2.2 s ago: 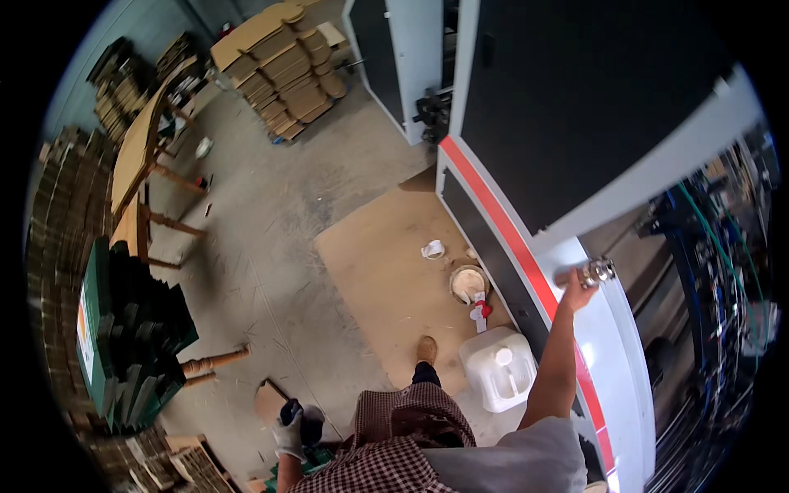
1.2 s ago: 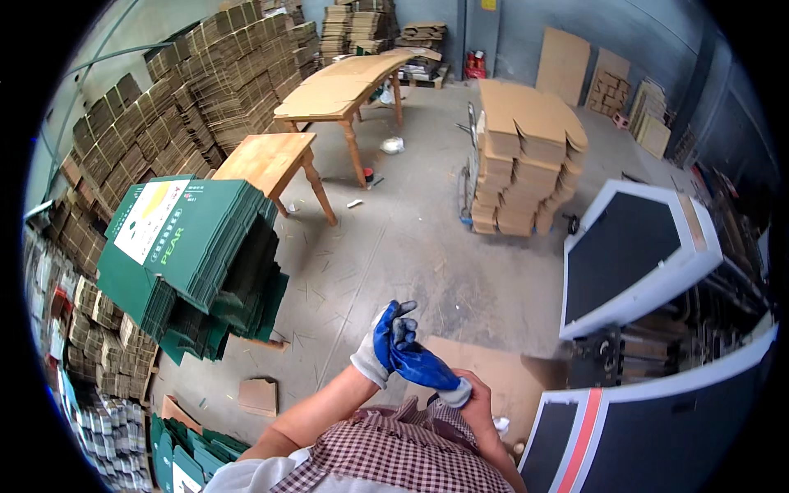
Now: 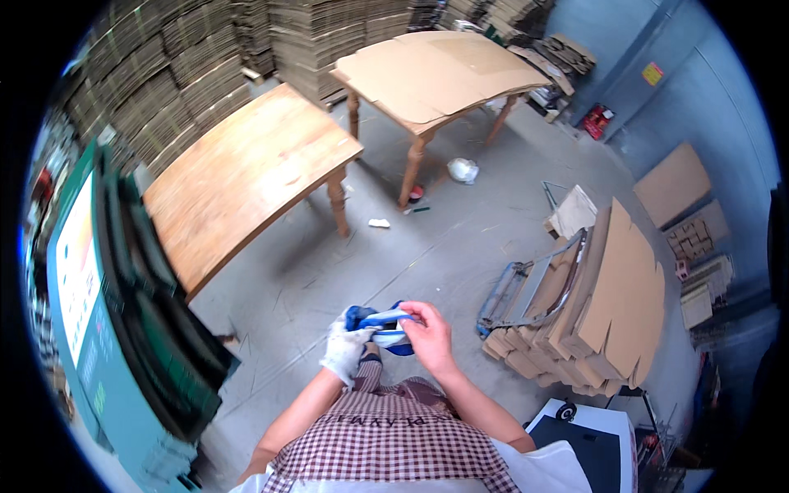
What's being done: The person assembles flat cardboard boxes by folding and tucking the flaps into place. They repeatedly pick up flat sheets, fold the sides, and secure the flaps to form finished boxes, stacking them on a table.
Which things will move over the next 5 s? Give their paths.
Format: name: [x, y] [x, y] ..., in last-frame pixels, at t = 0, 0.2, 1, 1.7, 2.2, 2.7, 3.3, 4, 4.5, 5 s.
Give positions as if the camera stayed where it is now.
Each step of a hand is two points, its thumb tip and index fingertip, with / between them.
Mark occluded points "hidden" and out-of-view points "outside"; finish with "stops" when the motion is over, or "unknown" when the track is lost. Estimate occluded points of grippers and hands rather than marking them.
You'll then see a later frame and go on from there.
green PEAR printed box sheet: [76, 261] [76, 261] [76, 261] [76, 261] [76, 261] [76, 261] [76, 261] [86, 267] [203, 185] [253, 182]
left hand: [376, 328]/[373, 318] [367, 304]/[368, 298] [368, 199]/[368, 186] [373, 143]/[374, 141] [376, 140]/[378, 136] [377, 160]/[378, 151] [328, 164]/[318, 155] [127, 303]/[103, 318] [277, 195]/[256, 197] [281, 286]/[261, 316]
right hand: [399, 323]/[401, 307] [374, 310]/[371, 293] [372, 189]/[366, 186] [383, 124]/[378, 127] [378, 115]/[364, 113] [333, 123]/[330, 119] [352, 136]/[339, 144] [331, 150]/[324, 165] [253, 186]/[246, 195] [286, 184]/[285, 192]

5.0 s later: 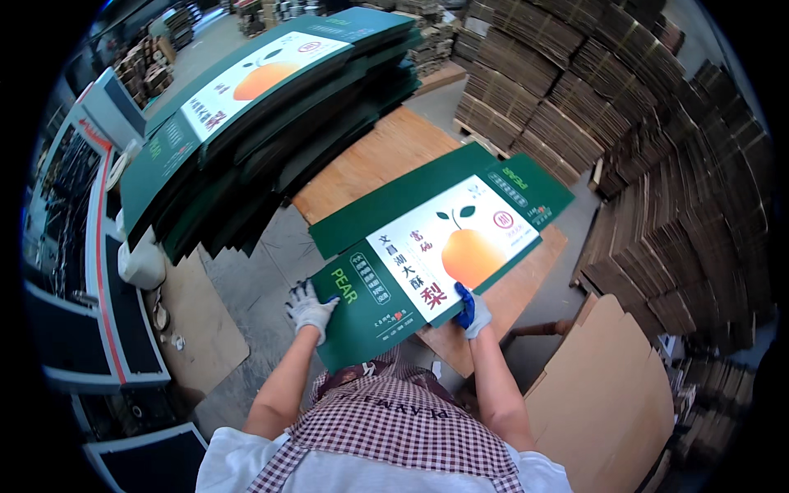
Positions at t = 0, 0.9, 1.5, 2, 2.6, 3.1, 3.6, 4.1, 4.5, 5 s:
green PEAR printed box sheet: [449, 243] [440, 220] [426, 213] stops
green die-cut box sheet with brown back: [598, 401] [583, 392] [588, 393] [579, 400] [569, 393] [581, 379] [593, 225] [538, 328] [547, 326] [552, 312]
left hand: [336, 301]/[306, 281] [412, 314]/[422, 288] [412, 307]/[422, 281] [422, 313]/[435, 285] [505, 390]/[505, 388] [501, 374]/[512, 368] [427, 281]/[488, 294] [441, 369]/[449, 356] [440, 395]/[456, 364] [427, 384]/[449, 357]
right hand: [456, 284]/[451, 281] [495, 409]/[524, 414] [506, 398]/[518, 401] [486, 395]/[497, 399] [511, 466]/[511, 462] [580, 454]/[588, 445] [589, 402]/[608, 366] [487, 425]/[504, 400] [460, 410]/[459, 396] [472, 377]/[466, 360]

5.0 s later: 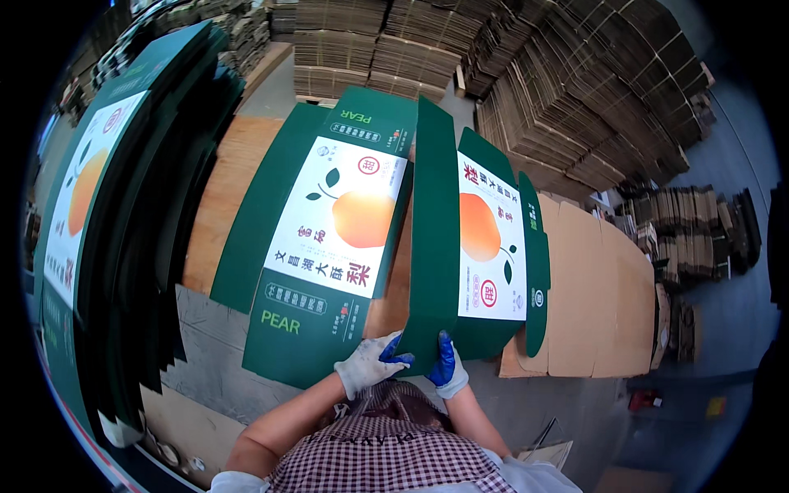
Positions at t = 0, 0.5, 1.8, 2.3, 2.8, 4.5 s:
green PEAR printed box sheet: [338, 216] [341, 214] [327, 214] [327, 212] [326, 213] [315, 237]
green die-cut box sheet with brown back: [478, 237] [481, 246] [468, 256] [469, 259] [470, 259] [467, 246]
left hand: [405, 368]/[407, 331] [348, 300]/[349, 267] [385, 206]/[381, 180] [388, 213]/[388, 186] [389, 214]/[389, 189] [397, 205]/[396, 187]
right hand: [440, 335]/[425, 322] [447, 343]/[462, 322] [418, 372]/[425, 356] [421, 374]/[428, 357] [422, 374]/[426, 361] [431, 362]/[431, 357]

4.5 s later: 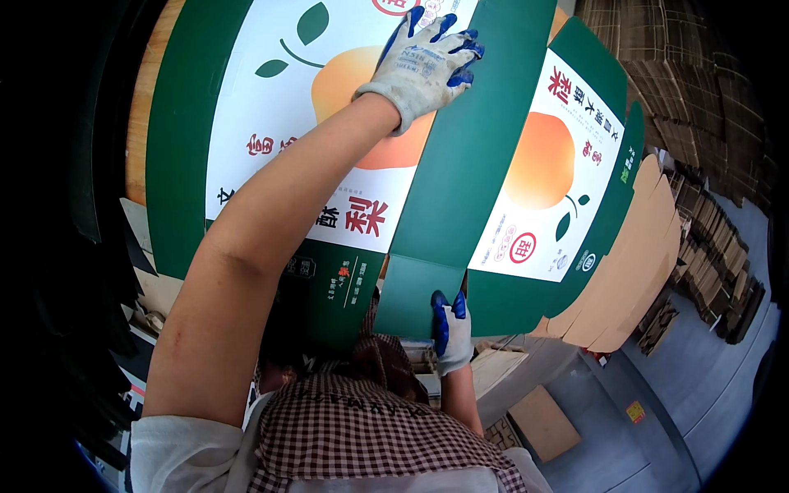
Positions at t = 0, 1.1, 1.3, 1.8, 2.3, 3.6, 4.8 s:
green PEAR printed box sheet: [320, 99] [342, 89] [344, 85] [343, 72] [348, 67] [346, 71] [314, 82]
green die-cut box sheet with brown back: [533, 166] [523, 158] [520, 159] [523, 158] [532, 158] [539, 157] [560, 175]
left hand: [463, 77]/[470, 48] [437, 172]/[444, 128] [416, 238]/[413, 188] [407, 231]/[406, 179] [407, 232]/[407, 184] [384, 177]/[382, 134] unknown
right hand: [438, 297]/[439, 282] [431, 290]/[433, 276] [426, 287]/[428, 272] [423, 345]/[422, 326] [438, 138]/[452, 96] [381, 242]/[394, 202] [338, 203]/[341, 145]

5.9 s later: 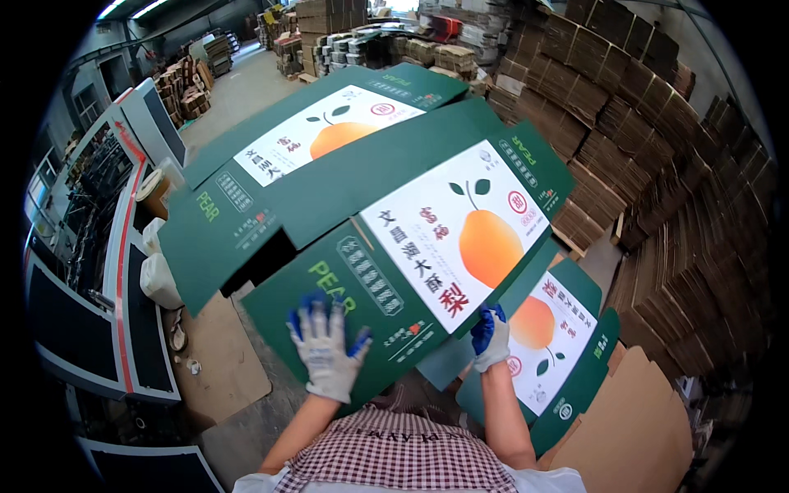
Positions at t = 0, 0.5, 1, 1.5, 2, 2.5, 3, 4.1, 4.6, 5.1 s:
green PEAR printed box sheet: [450, 234] [474, 284] [448, 252] [446, 246] [448, 247] [440, 239] [455, 252] [476, 276] stops
green die-cut box sheet with brown back: [623, 431] [623, 431] [623, 431] [605, 426] [602, 421] [607, 420] [603, 428] [653, 372] [561, 389] [560, 375]
left hand: [367, 340]/[338, 306] [344, 348]/[352, 342] [328, 326]/[337, 331] [333, 309]/[334, 309] [370, 305]/[370, 302] [373, 305]/[375, 303] [410, 331]/[410, 333] [474, 363]/[485, 369] [455, 386]/[464, 390] [440, 409]/[446, 399]
right hand: [481, 309]/[480, 310] [492, 332]/[490, 326] [526, 401]/[529, 398] [549, 488]/outside [554, 486]/outside [576, 484]/outside outside [646, 446]/[666, 436] [468, 426]/[477, 410] [460, 436]/[465, 425]

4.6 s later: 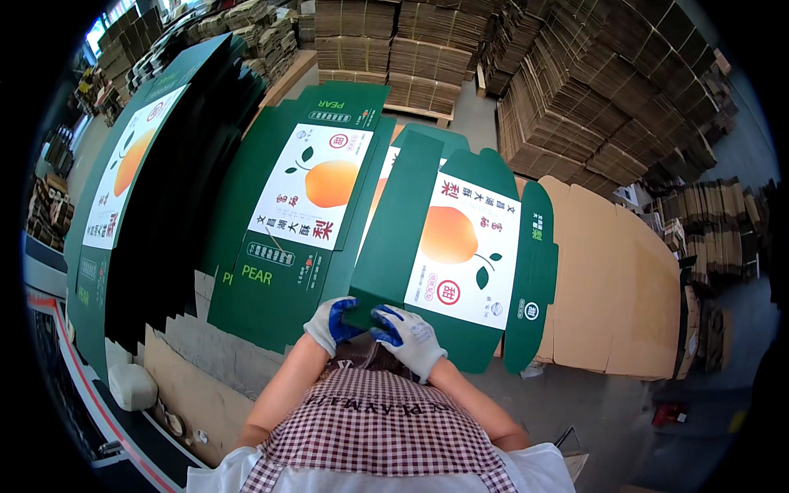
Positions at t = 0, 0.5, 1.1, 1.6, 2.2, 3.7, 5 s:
green PEAR printed box sheet: [311, 185] [311, 185] [311, 180] [315, 186] [317, 183] [313, 198] [310, 217]
green die-cut box sheet with brown back: [454, 246] [447, 233] [430, 221] [433, 215] [434, 217] [420, 209] [419, 219]
left hand: [350, 299]/[364, 299] [347, 329]/[347, 316] [327, 262]/[326, 233] [340, 263]/[339, 228] [373, 191]/[375, 167] [379, 195]/[380, 175] [398, 193]/[399, 175]
right hand: [383, 333]/[382, 311] [395, 347]/[394, 333] [376, 336]/[382, 320] [375, 337]/[391, 322] [374, 349]/[388, 336] [375, 327]/[388, 319] [382, 329]/[399, 321]

